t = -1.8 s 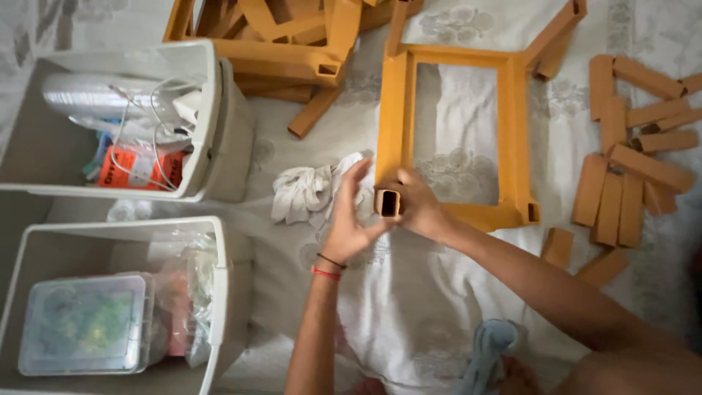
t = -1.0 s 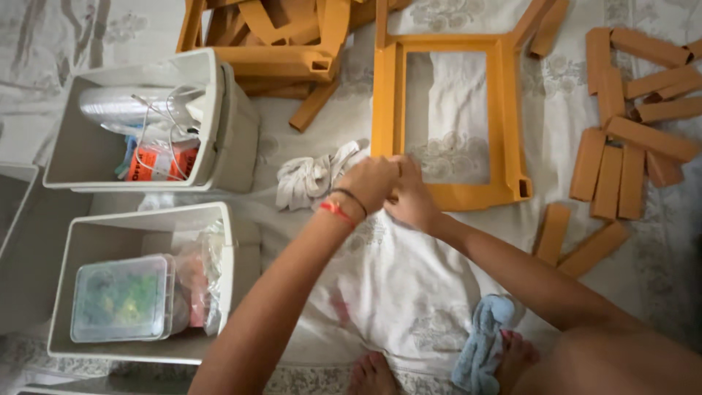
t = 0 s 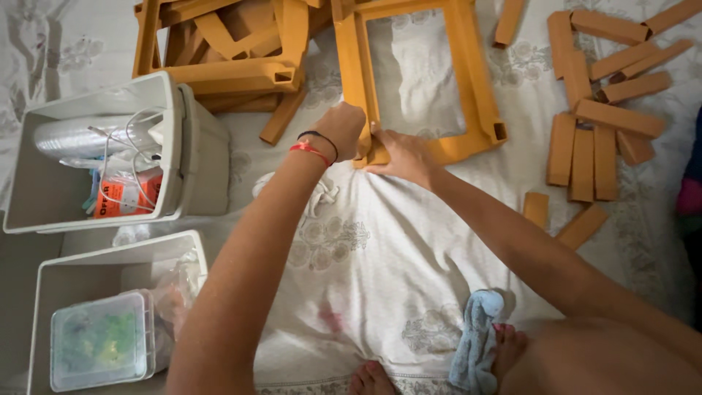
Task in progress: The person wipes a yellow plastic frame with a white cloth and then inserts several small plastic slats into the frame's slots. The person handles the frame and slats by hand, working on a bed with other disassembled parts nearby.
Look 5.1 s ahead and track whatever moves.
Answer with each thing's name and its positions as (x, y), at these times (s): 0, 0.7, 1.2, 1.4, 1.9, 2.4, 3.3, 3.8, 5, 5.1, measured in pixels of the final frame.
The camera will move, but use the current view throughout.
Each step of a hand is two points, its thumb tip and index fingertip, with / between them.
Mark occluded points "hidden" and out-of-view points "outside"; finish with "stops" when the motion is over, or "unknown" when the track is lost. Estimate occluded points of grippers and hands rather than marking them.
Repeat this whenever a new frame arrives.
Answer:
yellow plastic frame: (415, 77) (392, 74) (416, 71) (416, 71) (416, 71) (408, 62) (406, 69) (405, 77) stops
orange-brown plastic slat: (361, 140) (330, 171) (309, 191) (303, 205) (287, 237) stops
orange-brown plastic slat: (560, 149) (560, 149) (575, 122) (559, 134) (360, 133) (341, 121) (355, 178) (378, 164) (508, 121) (507, 123)
left hand: (350, 141)/(351, 131) (362, 134)/(369, 134) (333, 192)/(309, 172) (319, 191)/(308, 168) (351, 184)/(331, 151) (343, 157)/(332, 133) (344, 164)/(338, 139) (355, 166)/(339, 137) (408, 196)/(407, 149) (408, 196)/(407, 149)
right hand: (367, 170)/(372, 124) (388, 161)/(395, 127) (561, 137)/(600, 111) (556, 139)/(571, 142) (369, 144)/(386, 80) (352, 136)/(351, 118) (369, 178)/(374, 154) (389, 177)/(392, 163) (520, 114)/(520, 115) (518, 116)/(520, 113)

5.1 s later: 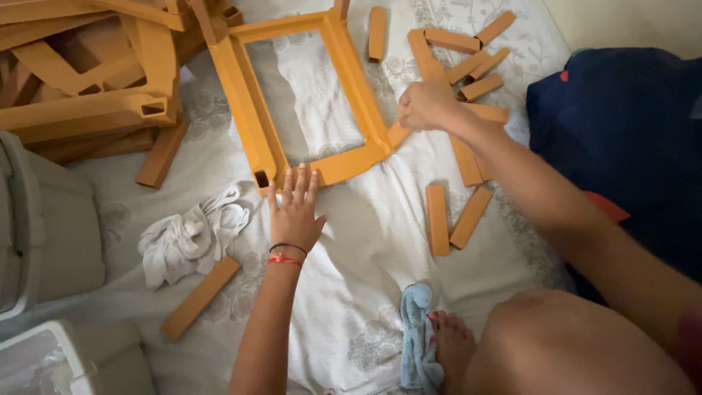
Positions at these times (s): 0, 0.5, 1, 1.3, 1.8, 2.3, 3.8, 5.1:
yellow plastic frame: (298, 99) (298, 98) (301, 97) (295, 102) (277, 99) (276, 101) (275, 104) (334, 62)
orange-brown plastic slat: (438, 219) (438, 219) (410, 188) (367, 144) (272, 143) (246, 155) hidden (295, 104)
white cloth: (191, 237) (191, 237) (191, 237) (191, 237) (191, 237) (191, 237) (178, 243) (175, 234)
left hand: (326, 216)/(315, 170) (324, 219)/(313, 171) (325, 219)/(316, 170) (321, 221)/(310, 174) (293, 218)/(286, 188) (250, 201)/(224, 179) (222, 221)/(181, 203) (174, 225)/(177, 222)
right hand: (407, 122)/(407, 119) (451, 85)/(443, 94) (417, 177)/(410, 161) (378, 141)/(374, 84) (285, 148)/(279, 88) (252, 156)/(249, 120) (180, 161)/(169, 107) (325, 156)/(338, 146)

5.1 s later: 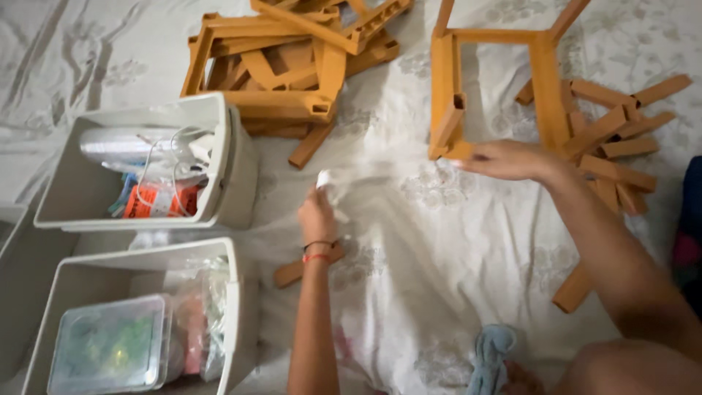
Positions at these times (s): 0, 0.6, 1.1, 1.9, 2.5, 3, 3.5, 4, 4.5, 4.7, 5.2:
white cloth: (326, 192) (376, 168) (382, 188) (382, 188) (382, 188) hidden hidden hidden hidden hidden hidden
gray plastic bin: (137, 162) (137, 162) (147, 145) (140, 93) (298, 116) (404, 199) (388, 182) (381, 188) stops
orange card pack: (161, 202) (161, 202) (161, 202) (161, 202) (161, 202) (161, 202) (161, 202) (357, 226) (352, 209) (354, 209) (347, 177)
left hand: (322, 189)/(323, 188) (234, 185)/(179, 175) (220, 168)/(221, 170) (46, 105)/(44, 106) (343, 189)/(305, 192) (419, 283)/(405, 286) (418, 280)/(396, 264) (373, 216)/(355, 171) (355, 232)/(336, 185) (360, 222)/(332, 179) (368, 193)/(343, 169)
right hand: (460, 169)/(470, 167) (401, 174)/(398, 156) (417, 214)/(407, 213) (435, 227)/(424, 229) (469, 183)/(432, 188) (482, 195)/(455, 193) (447, 196)/(441, 182) (448, 196)/(456, 187) (449, 196)/(458, 193) stops

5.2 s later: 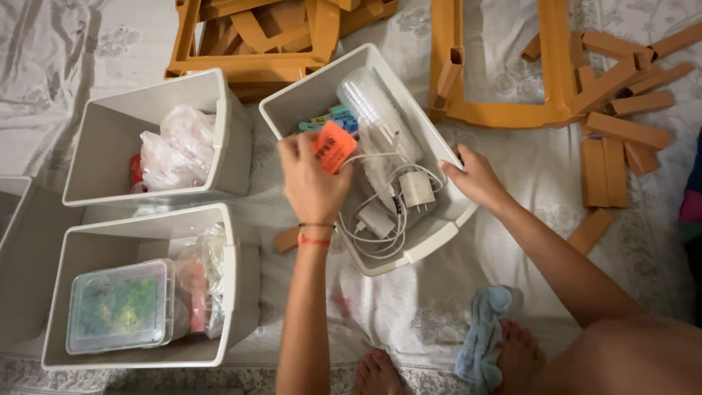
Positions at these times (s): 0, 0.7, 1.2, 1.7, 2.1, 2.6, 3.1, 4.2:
gray plastic bin: (370, 159) (372, 160) (376, 139) (334, 82) (338, 72) (445, 49) (482, 94) (454, 129)
orange card pack: (332, 147) (243, 175) (283, 191) (283, 187) (313, 189) (302, 204) stops
left hand: (347, 162)/(318, 139) (255, 176)/(203, 171) (297, 203)/(264, 181) (291, 204)/(251, 179) (314, 205)/(268, 178) (353, 125)/(358, 111) (364, 139)/(360, 130) (309, 140)/(301, 114)
right hand: (440, 162)/(452, 162) (444, 169)/(441, 160) (454, 161)/(463, 151) (406, 133)/(407, 141) (427, 93)/(435, 110) (553, 84)/(564, 87) (606, 142)/(610, 142) (543, 171)/(549, 159)

